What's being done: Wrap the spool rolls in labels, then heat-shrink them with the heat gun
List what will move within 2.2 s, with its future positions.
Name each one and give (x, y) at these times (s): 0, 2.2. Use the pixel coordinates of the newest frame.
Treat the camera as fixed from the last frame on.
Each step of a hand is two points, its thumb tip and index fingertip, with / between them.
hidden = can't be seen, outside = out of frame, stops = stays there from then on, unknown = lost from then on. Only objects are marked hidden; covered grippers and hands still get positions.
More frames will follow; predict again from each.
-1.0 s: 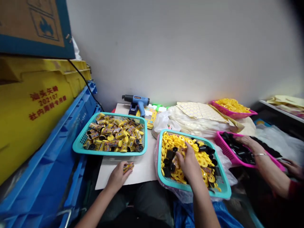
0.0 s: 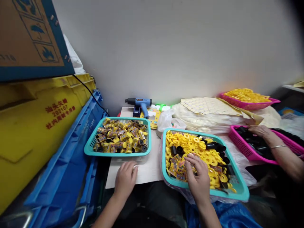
teal basket of labeled spools: (120, 136) (137, 158)
second bunch of yellow label sleeves: (186, 166) (212, 165)
shiny yellow label sleeves: (135, 167) (217, 150)
left hand: (140, 169)/(141, 165) (151, 184)/(152, 180)
right hand: (185, 165)/(182, 162) (214, 177)/(205, 172)

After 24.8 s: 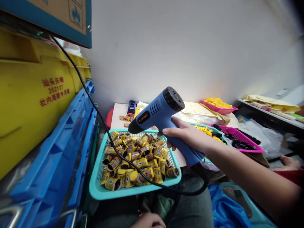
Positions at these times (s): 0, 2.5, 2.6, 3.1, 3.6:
blue heat gun: (161, 114) (181, 116) (181, 115) (193, 121) (193, 122)
left hand: (165, 227)/outside (151, 193)/(153, 198) (151, 192)/(153, 198) (155, 193)/(153, 198) (156, 194)/(153, 198)
right hand: (161, 131)/(161, 124) (182, 128)/(183, 127) (183, 127)/(183, 126) (193, 132)/(193, 131) (195, 134)/(193, 132)

